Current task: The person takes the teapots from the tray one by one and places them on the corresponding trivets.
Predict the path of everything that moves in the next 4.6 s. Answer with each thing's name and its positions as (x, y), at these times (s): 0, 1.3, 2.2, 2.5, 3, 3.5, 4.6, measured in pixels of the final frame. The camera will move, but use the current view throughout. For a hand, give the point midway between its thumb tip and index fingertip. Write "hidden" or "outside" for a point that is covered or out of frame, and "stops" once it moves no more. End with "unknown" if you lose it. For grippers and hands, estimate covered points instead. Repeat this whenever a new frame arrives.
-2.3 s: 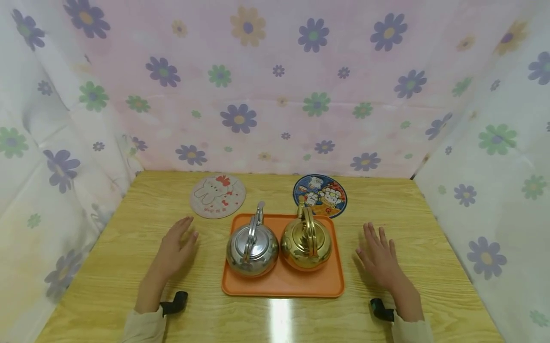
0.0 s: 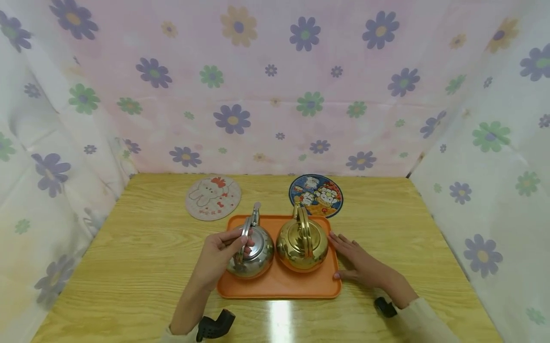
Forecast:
silver teapot: (250, 251) (250, 251) (250, 252) (248, 249) (244, 245) (239, 240) (228, 222)
left hand: (244, 236) (236, 234) (239, 237) (238, 236) (234, 232) (230, 226) (216, 206)

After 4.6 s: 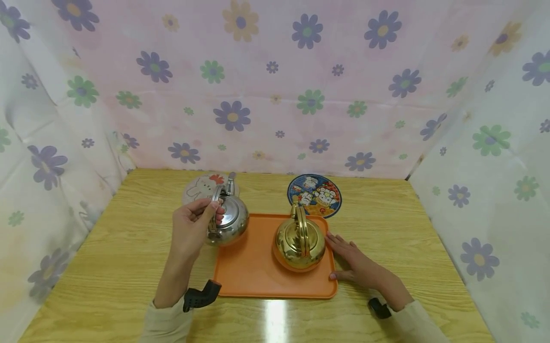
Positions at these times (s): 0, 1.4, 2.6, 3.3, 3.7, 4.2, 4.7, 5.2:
silver teapot: (225, 219) (214, 211) (213, 204) (212, 198) (212, 198) (213, 195) stops
left hand: (214, 203) (202, 194) (200, 185) (199, 180) (199, 179) (199, 175) (201, 171) (200, 170)

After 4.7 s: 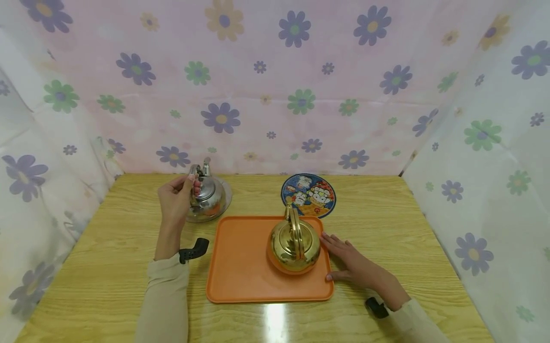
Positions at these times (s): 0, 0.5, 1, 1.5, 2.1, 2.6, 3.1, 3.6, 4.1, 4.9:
left hand: (190, 176) (190, 175) (191, 176) (191, 176) (187, 177) (180, 188) (197, 213) (211, 237) (212, 245) (213, 247)

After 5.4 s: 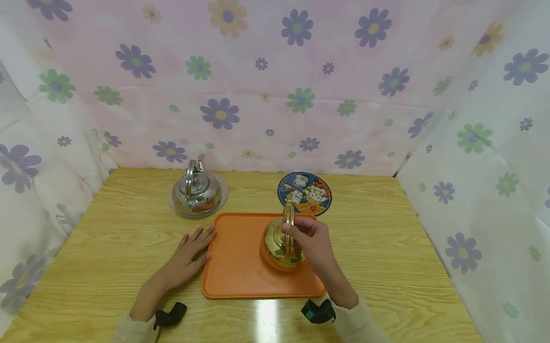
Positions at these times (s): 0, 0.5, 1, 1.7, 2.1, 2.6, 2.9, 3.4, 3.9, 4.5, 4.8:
gold teapot: (287, 242) (286, 242) (287, 242) (286, 240) (286, 237) (286, 232) (287, 229) (289, 221) (289, 218) (291, 215) (291, 214)
right hand: (279, 223) (280, 223) (279, 223) (280, 220) (281, 217) (281, 214) (282, 209) (284, 200) (284, 197) (285, 192) (285, 191)

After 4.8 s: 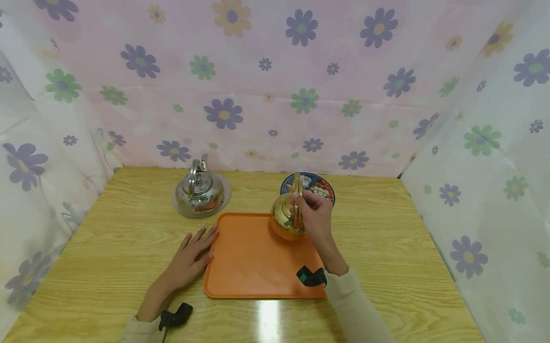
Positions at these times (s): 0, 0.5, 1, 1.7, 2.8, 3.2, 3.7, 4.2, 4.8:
gold teapot: (294, 215) (295, 212) (297, 209) (300, 204) (306, 198) (308, 194) stops
right hand: (288, 192) (288, 190) (290, 186) (293, 182) (302, 177) (303, 173) (304, 172) (304, 171) (303, 168)

